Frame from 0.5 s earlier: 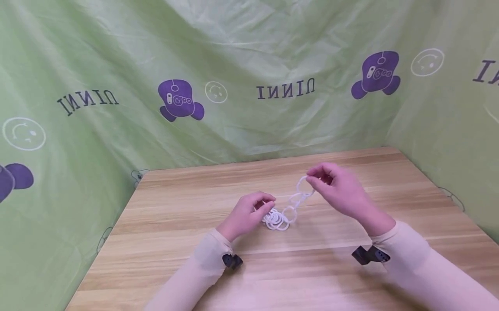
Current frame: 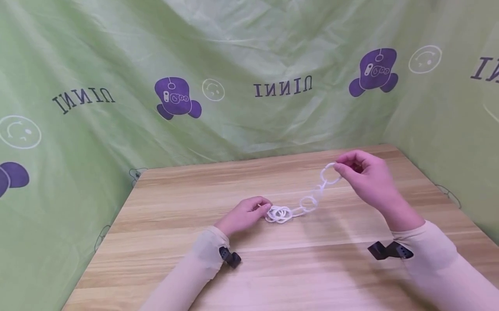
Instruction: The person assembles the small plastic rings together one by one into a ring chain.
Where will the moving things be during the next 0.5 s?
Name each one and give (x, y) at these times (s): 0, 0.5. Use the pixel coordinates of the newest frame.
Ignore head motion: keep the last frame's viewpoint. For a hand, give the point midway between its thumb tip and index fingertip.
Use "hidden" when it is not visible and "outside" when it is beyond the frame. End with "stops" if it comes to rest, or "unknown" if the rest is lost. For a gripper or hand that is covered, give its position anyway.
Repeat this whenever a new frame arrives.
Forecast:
right hand: (337, 165) (375, 164)

